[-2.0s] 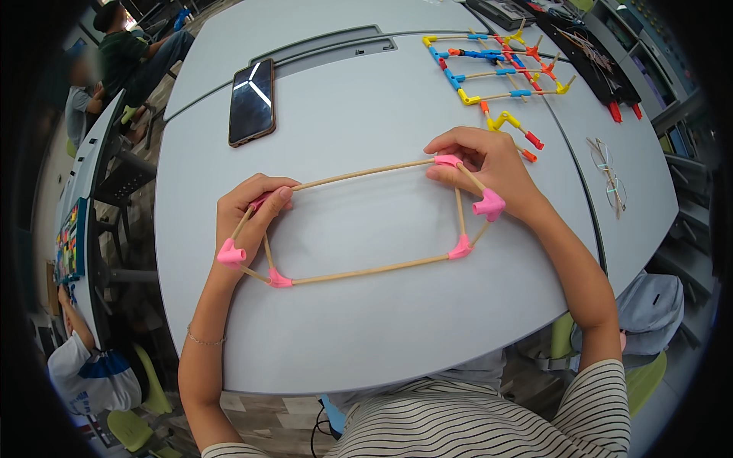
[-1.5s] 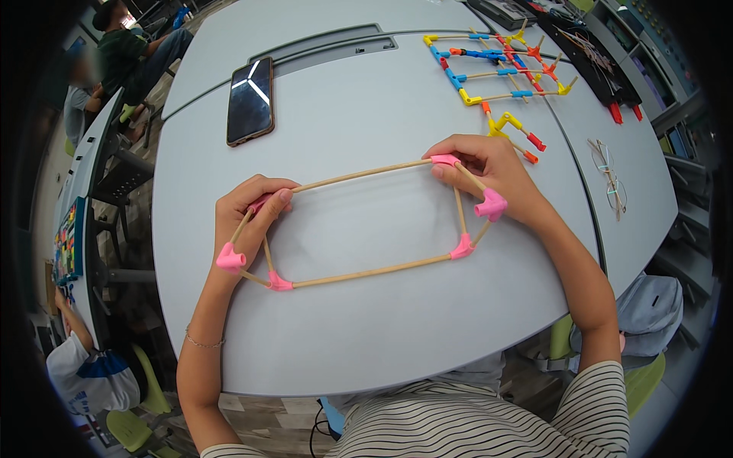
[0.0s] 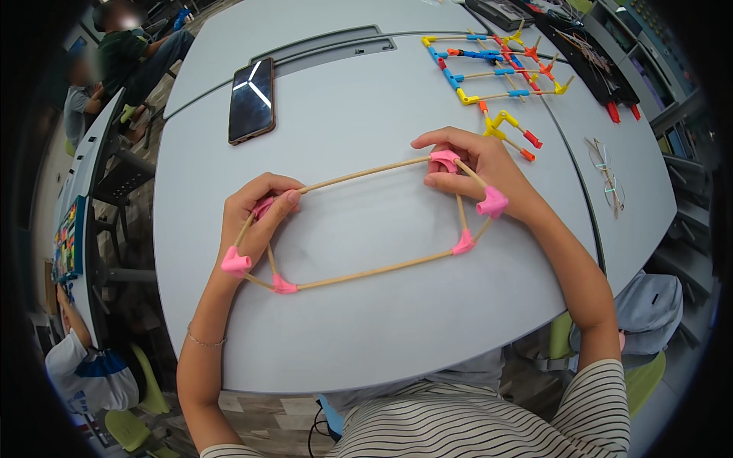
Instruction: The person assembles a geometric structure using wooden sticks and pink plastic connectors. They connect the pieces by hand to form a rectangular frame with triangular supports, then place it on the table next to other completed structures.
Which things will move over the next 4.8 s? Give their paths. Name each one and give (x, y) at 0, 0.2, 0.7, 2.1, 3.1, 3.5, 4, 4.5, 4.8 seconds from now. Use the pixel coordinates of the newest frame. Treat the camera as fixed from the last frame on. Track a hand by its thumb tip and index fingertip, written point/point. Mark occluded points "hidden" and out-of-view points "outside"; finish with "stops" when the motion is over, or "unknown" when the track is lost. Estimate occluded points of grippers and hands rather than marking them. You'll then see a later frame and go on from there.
wooden stick frame with pink connectors: (372, 270) (371, 269) (372, 262) (367, 242) (383, 328) stops
long wooden stick: (364, 173) (362, 172) (359, 162) (347, 146) (405, 231) (407, 228) (413, 219) (415, 218) (410, 213)
left hand: (296, 193)/(298, 195) (294, 191)/(298, 192) (289, 186)/(293, 181) (275, 181)/(282, 167) (321, 222)/(322, 219) (319, 211)/(317, 214) (316, 211)/(318, 215) stops
right hand: (431, 185)/(419, 153) (435, 188)/(421, 148) (442, 171)/(431, 151) (458, 128)/(441, 143) (373, 229)/(373, 253) (378, 230)/(385, 235) (377, 227)/(380, 233) (413, 223)/(412, 225) (409, 211)/(399, 230)

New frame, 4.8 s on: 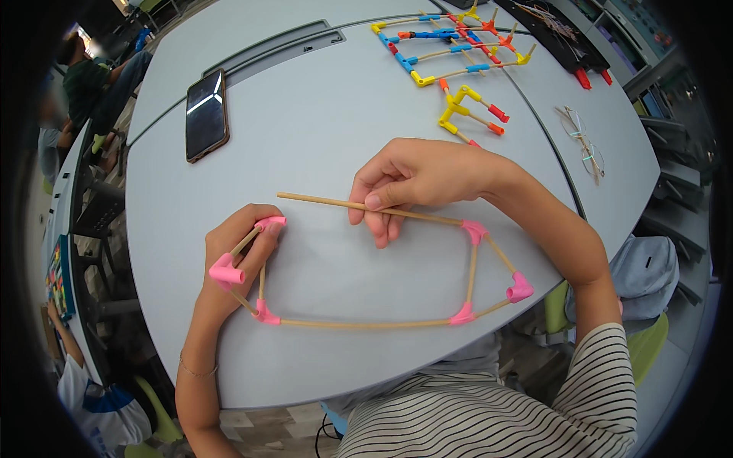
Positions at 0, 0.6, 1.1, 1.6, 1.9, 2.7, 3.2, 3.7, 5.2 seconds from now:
wooden stick frame with pink connectors: (364, 325) (370, 326) (367, 320) (357, 305) (352, 309) (357, 316) (335, 264) (373, 256) (404, 324)
long wooden stick: (371, 207) (347, 164) (368, 170) (361, 187) (359, 200) (367, 202) (311, 157) (335, 157) (325, 268)
left hand: (275, 224)/(277, 225) (277, 225)/(281, 225) (273, 217)/(279, 220) (255, 206)/(264, 209) (248, 205)/(259, 207) (246, 206)/(258, 203) (213, 196)/(226, 192) (252, 221)/(253, 209) (370, 212)/(369, 224)
right hand: (369, 206)/(362, 227) (339, 160)/(330, 179) (378, 137)/(372, 182) (369, 172)/(369, 206) (374, 202)/(361, 215) (366, 211)/(328, 185) (428, 165)/(404, 134) (424, 120)/(417, 123) (381, 196)/(376, 196)

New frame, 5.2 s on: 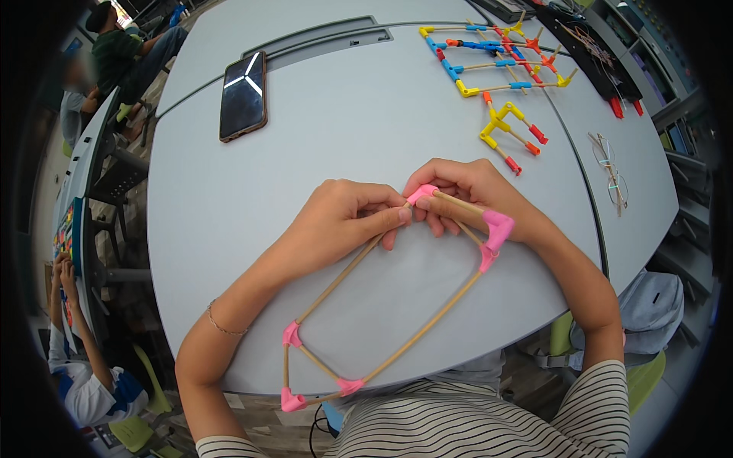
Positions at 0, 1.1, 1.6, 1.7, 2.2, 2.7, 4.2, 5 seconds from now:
wooden stick frame with pink connectors: (421, 329) (400, 273) (400, 281) (399, 276) (395, 277) (394, 257) (369, 140) (369, 140)
long wooden stick: (353, 264) (365, 182) (371, 185) (369, 181) (374, 185) (390, 163) (354, 77) (354, 77)
small stick assembly with yellow, red and orange connectors: (505, 123) (505, 123) (505, 123) (505, 123) (505, 123) (505, 123) (385, 205) (384, 206)
left hand: (405, 215)/(401, 226) (254, 159)/(284, 147) (254, 156)/(286, 146) (248, 156)/(276, 146) (225, 279)/(249, 199) (300, 226)/(278, 162) (388, 222)/(391, 180) (364, 187)/(394, 186)
right hand: (418, 201)/(411, 200) (450, 144)/(434, 141) (449, 171)/(422, 134) (447, 168)/(422, 133) (499, 184)/(485, 155) (531, 99)/(532, 104) (401, 215)/(401, 226) (404, 193)/(396, 219)

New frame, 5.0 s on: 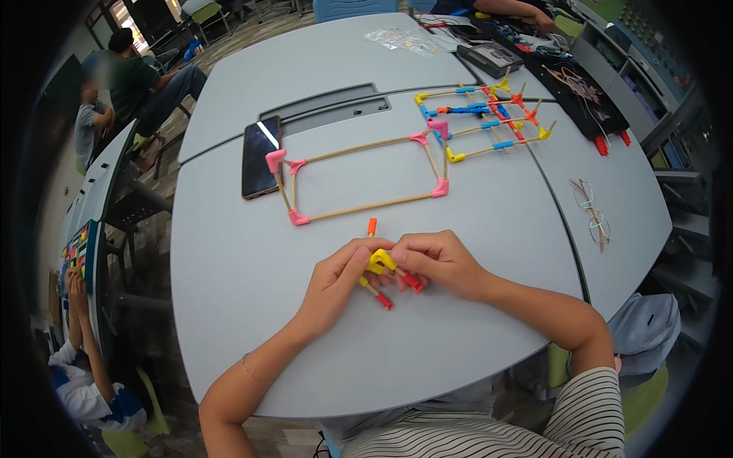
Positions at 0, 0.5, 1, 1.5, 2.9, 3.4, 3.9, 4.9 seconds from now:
small stick assembly with yellow, red and orange connectors: (380, 262) (379, 241) (378, 245) (381, 244) (384, 256) stops
left hand: (364, 247)/(390, 244) (355, 240)/(371, 223) (358, 249)/(374, 230) (362, 247)/(376, 225) (358, 252)/(374, 269) stops
right hand: (397, 252)/(391, 272) (407, 229)/(394, 243) (403, 239)/(392, 242) (410, 235)/(397, 236) (393, 259)/(386, 259) stops

